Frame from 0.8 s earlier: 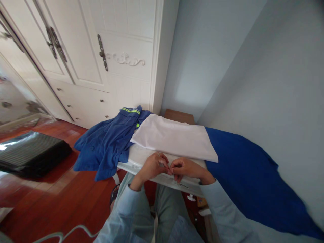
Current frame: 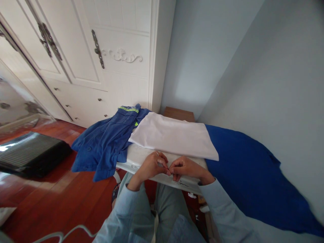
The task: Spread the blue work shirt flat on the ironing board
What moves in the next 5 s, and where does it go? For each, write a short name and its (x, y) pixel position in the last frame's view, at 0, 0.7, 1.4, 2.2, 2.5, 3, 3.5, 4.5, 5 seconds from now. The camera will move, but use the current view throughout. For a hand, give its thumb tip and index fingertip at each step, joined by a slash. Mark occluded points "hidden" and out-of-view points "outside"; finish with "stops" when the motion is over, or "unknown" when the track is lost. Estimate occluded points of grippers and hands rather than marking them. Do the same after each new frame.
left hand: (170, 172)/(170, 171) (171, 174)/(169, 172) (168, 169)/(169, 169) (168, 165)/(166, 162) (165, 161)/(165, 162) (169, 164)/(165, 164) (169, 166)/(167, 166) (168, 164)/(166, 165) (163, 157)/(164, 159)
right hand: (170, 173)/(170, 176) (172, 172)/(170, 178) (172, 172)/(173, 174) (181, 166)/(182, 171) (188, 170)/(189, 175) (177, 170)/(178, 176) (169, 166)/(167, 169) (175, 169)/(176, 171) (194, 183)/(197, 187)

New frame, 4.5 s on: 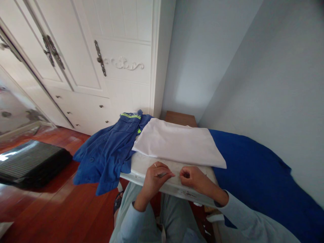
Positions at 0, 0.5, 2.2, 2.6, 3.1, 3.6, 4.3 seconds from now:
folded white cloth: (178, 142) (178, 142) (173, 141) (174, 142) (178, 152) (179, 158) (192, 157)
left hand: (175, 175)/(173, 175) (169, 167)/(170, 169) (203, 159)/(202, 160) (205, 161)/(206, 162) (208, 184)/(212, 182) (131, 160)/(130, 157) (155, 133)/(156, 136)
right hand: (182, 179)/(182, 182) (204, 195)/(207, 199) (268, 242)/outside (232, 171)/(222, 170) (216, 145)/(210, 146) (206, 140)/(207, 140) (230, 138)/(223, 136)

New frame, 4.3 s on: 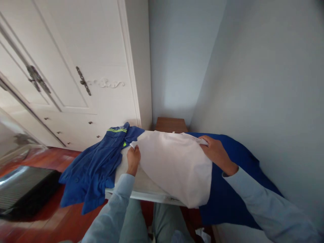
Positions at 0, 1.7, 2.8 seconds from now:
folded white cloth: (175, 164) (231, 167) (230, 172)
left hand: (138, 146)/(140, 149) (204, 154)/(202, 155) (221, 214)/(215, 223)
right hand: (200, 144)/(196, 142) (270, 200)/(263, 196) (245, 215)/(239, 220)

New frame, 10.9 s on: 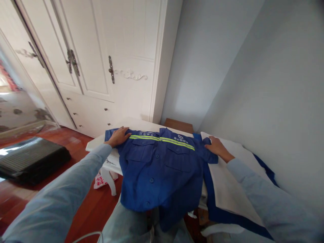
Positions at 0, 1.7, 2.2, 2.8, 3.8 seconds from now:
blue work shirt with reflective stripe: (159, 167) (155, 162) stops
left hand: (130, 133)/(129, 128) (140, 139)/(136, 136) (156, 140)/(156, 136) stops
right hand: (205, 146)/(204, 139) (169, 138)/(163, 134) (160, 134)/(154, 127) (159, 136)/(154, 131) (158, 142)/(156, 138)

